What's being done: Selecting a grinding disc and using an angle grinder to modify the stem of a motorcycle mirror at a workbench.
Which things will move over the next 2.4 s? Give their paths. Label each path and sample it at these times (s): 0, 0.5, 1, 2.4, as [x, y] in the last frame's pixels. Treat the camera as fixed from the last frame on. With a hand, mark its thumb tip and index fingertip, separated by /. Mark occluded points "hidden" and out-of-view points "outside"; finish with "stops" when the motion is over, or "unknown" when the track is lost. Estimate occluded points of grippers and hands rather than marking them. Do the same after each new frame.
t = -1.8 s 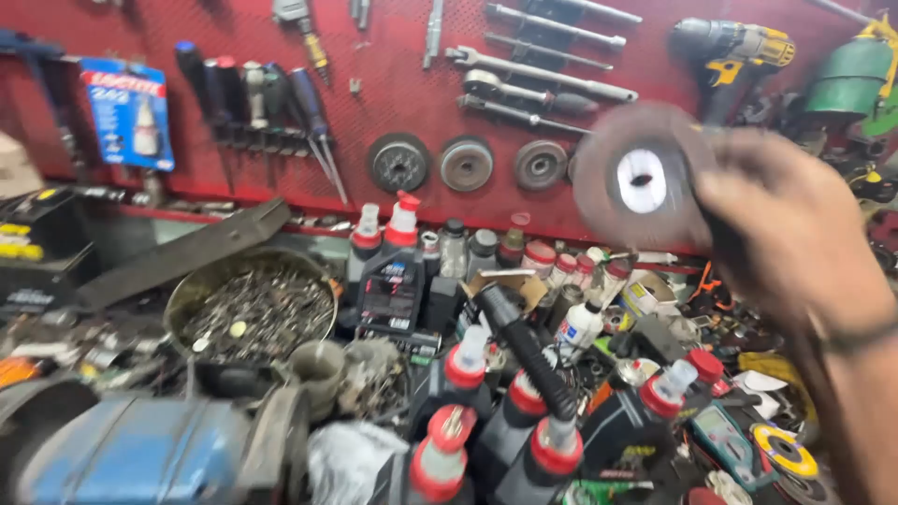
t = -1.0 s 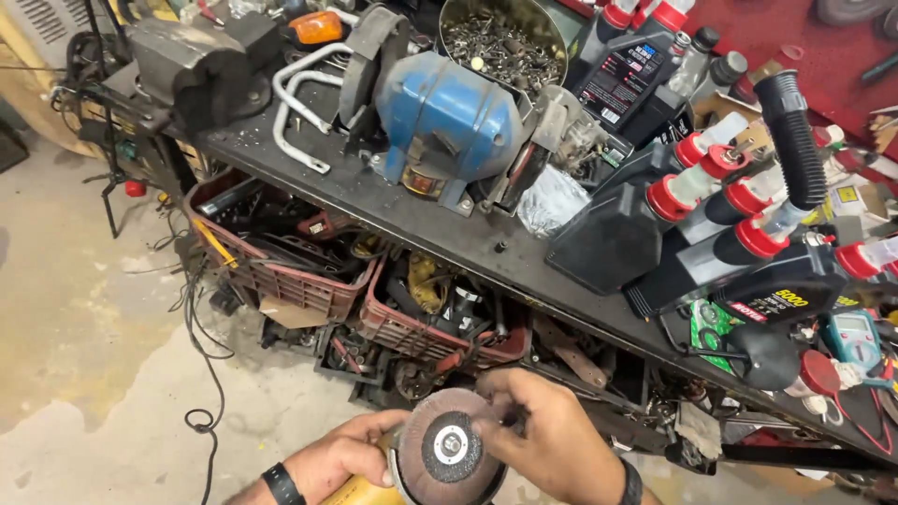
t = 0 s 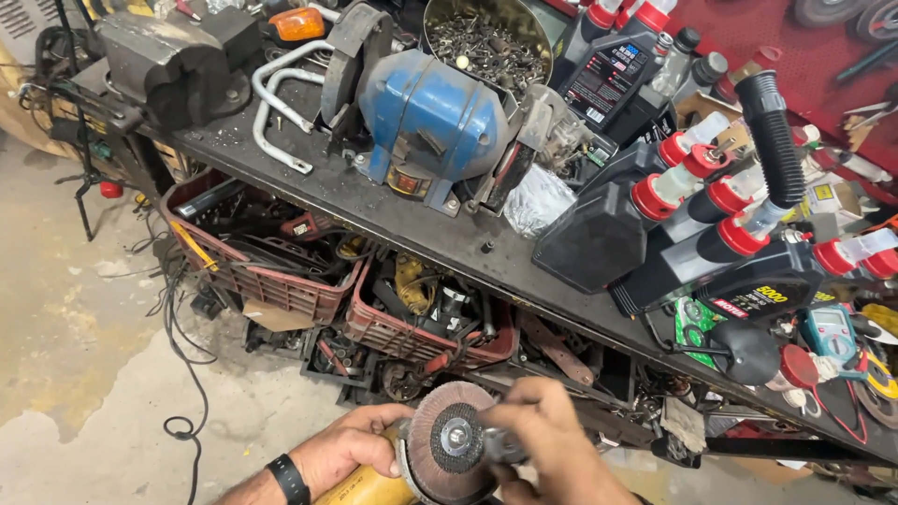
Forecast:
yellow angle grinder: [376, 481] [374, 478] [376, 473] [381, 460]
grinder lock nut: [501, 446] [458, 440] [461, 431] [463, 417]
left hand: [391, 465]/[434, 430] [392, 467]/[437, 433] [391, 461]/[440, 426] [400, 447]/[438, 418]
right hand: [514, 489]/[478, 427] [467, 466]/[458, 452] [457, 451]/[467, 410] [457, 452]/[474, 407]

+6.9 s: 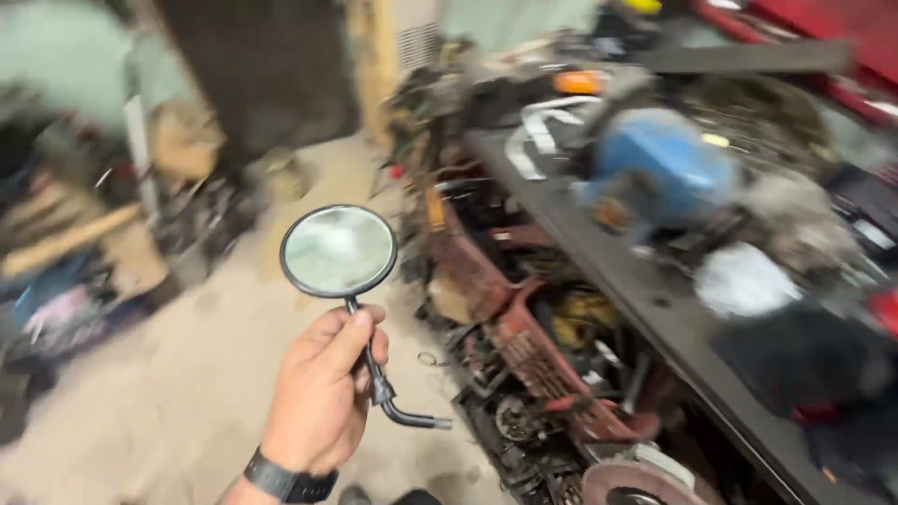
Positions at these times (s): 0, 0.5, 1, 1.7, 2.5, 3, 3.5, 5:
yellow angle grinder: hidden hidden [396, 454] outside outside outside outside outside
round motorcycle mirror with stem: [340, 252] outside outside outside outside outside outside outside
left hand: [362, 321]/[379, 323] outside outside outside outside outside outside outside

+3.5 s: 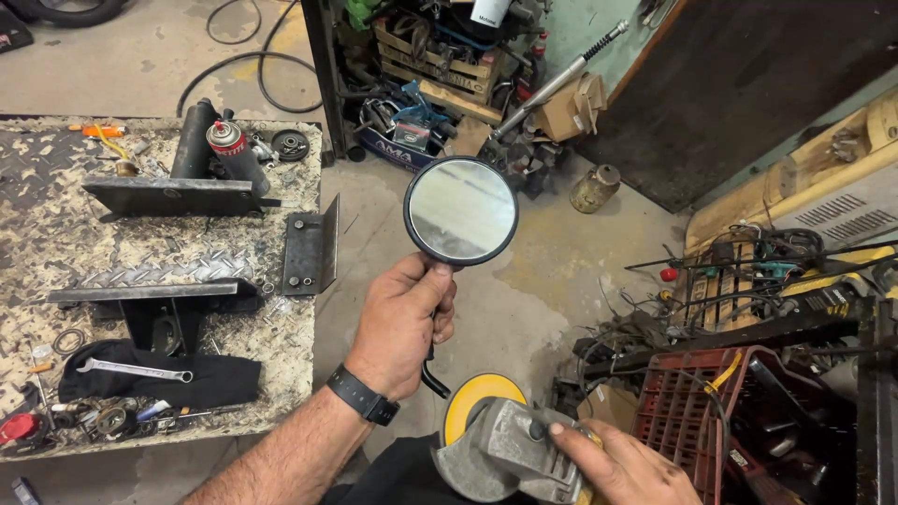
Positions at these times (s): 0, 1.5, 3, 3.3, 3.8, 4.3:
yellow angle grinder: [516, 450] [518, 447] [528, 439] stops
round motorcycle mirror with stem: [460, 212] [503, 218] [534, 237] [535, 235] [540, 243] [547, 253]
left hand: [446, 267]/[446, 283] [471, 278]/[471, 296] [489, 294]/[510, 278] [488, 291]/[498, 299] [490, 300]/[504, 299] [490, 306]/[511, 297]
right hand: [547, 504]/[558, 418] [554, 490]/[557, 416] [555, 496]/[567, 406] [558, 497]/[570, 408] [565, 493]/[572, 409] [566, 494]/[571, 410]

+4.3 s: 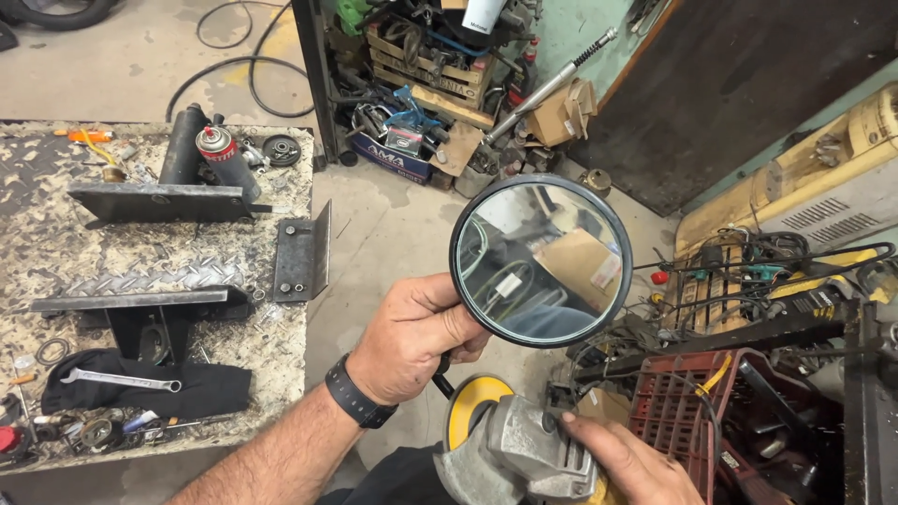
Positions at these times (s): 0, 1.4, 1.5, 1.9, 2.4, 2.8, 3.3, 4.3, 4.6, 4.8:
round motorcycle mirror with stem: [540, 261] [559, 257] [557, 250] [547, 237] [539, 232] [530, 225] [504, 219] [496, 219] [484, 220] [481, 222]
left hand: [484, 314]/[505, 305] [500, 311]/[507, 319] [500, 308]/[513, 306] [500, 290]/[506, 303] [500, 283]/[505, 297] [494, 279]/[501, 289] [482, 265]/[477, 287] [479, 264]/[479, 284] [471, 264]/[476, 281] [469, 264]/[475, 280]
right hand: [561, 502]/[565, 417] [578, 492]/[567, 421] [576, 496]/[567, 419] [564, 502]/[566, 418] [560, 503]/[564, 419] [563, 497]/[566, 416] [558, 495]/[566, 412] [560, 499]/[567, 414] [565, 498]/[567, 414] [566, 491]/[568, 416]

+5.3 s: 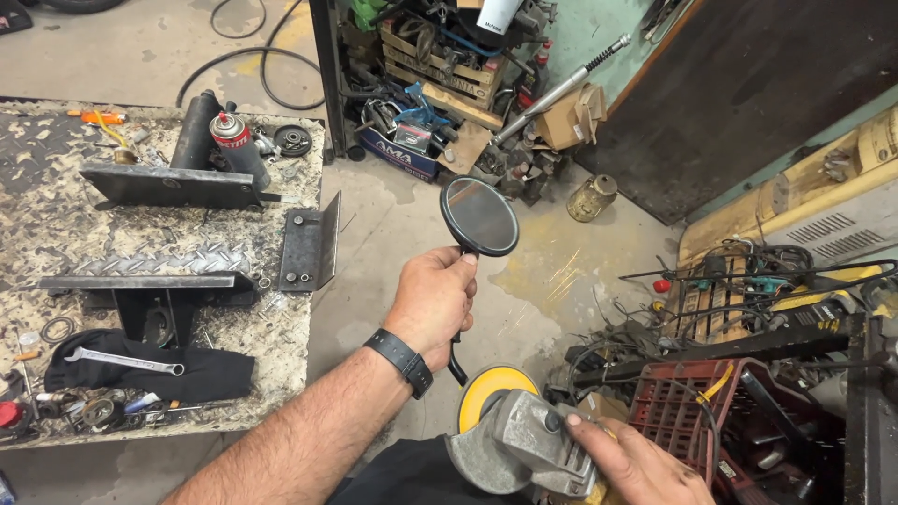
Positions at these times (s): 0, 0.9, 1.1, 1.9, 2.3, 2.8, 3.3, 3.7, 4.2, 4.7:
flap disc with yellow back: [498, 404] [506, 404] [504, 403] [501, 405] [499, 406] [500, 407] [498, 408] [499, 406] [527, 404] [495, 410]
yellow angle grinder: [535, 445] [541, 448] [539, 447] [537, 449] [540, 449] [543, 450] [544, 449] [547, 445] [585, 443] [550, 448]
round motorcycle mirror with stem: [478, 217] [469, 217] [468, 216] [470, 216] [482, 213] [515, 213] [544, 215] [571, 226] [550, 224] [572, 250]
left hand: [470, 258]/[471, 277] [464, 264]/[462, 279] [464, 264]/[463, 278] [464, 263]/[463, 278] [473, 261]/[469, 280] [495, 263]/[497, 279] [509, 272]/[514, 276] [516, 284]/[522, 289] [501, 290]/[514, 283] [515, 304]/[521, 307]
right hand: [561, 492]/[573, 413] [550, 499]/[580, 415] [550, 488]/[579, 415] [559, 501]/[578, 420] [570, 497]/[577, 416] [575, 495]/[581, 417] [577, 495]/[581, 419] [568, 496]/[580, 414] [613, 490]/[614, 412] [587, 489]/[580, 417]

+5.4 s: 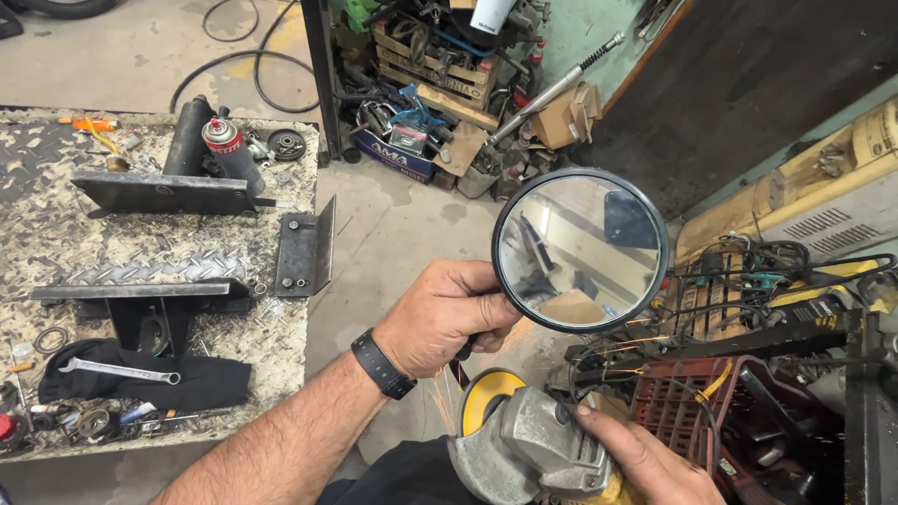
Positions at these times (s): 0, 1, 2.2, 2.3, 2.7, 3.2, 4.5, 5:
flap disc with yellow back: [495, 405] [495, 408] [497, 399] [495, 397] [497, 390] [492, 392] [502, 378] [496, 387]
round motorcycle mirror with stem: [579, 251] [569, 277] [412, 305] [421, 312] [436, 322] [419, 314] [449, 319] [411, 306]
left hand: [521, 304]/[524, 312] [509, 331]/[524, 313] [454, 328]/[462, 307] [456, 327]/[467, 312] [459, 337]/[439, 351] [452, 330]/[465, 316] [470, 335]/[442, 347] [464, 325]/[469, 305]
right hand: [577, 488]/[578, 407] [574, 504]/[585, 399] [562, 502]/[580, 413] [558, 497]/[576, 410] [544, 502]/[571, 404] [551, 502]/[573, 401] [558, 495]/[578, 395] [570, 486]/[584, 396]

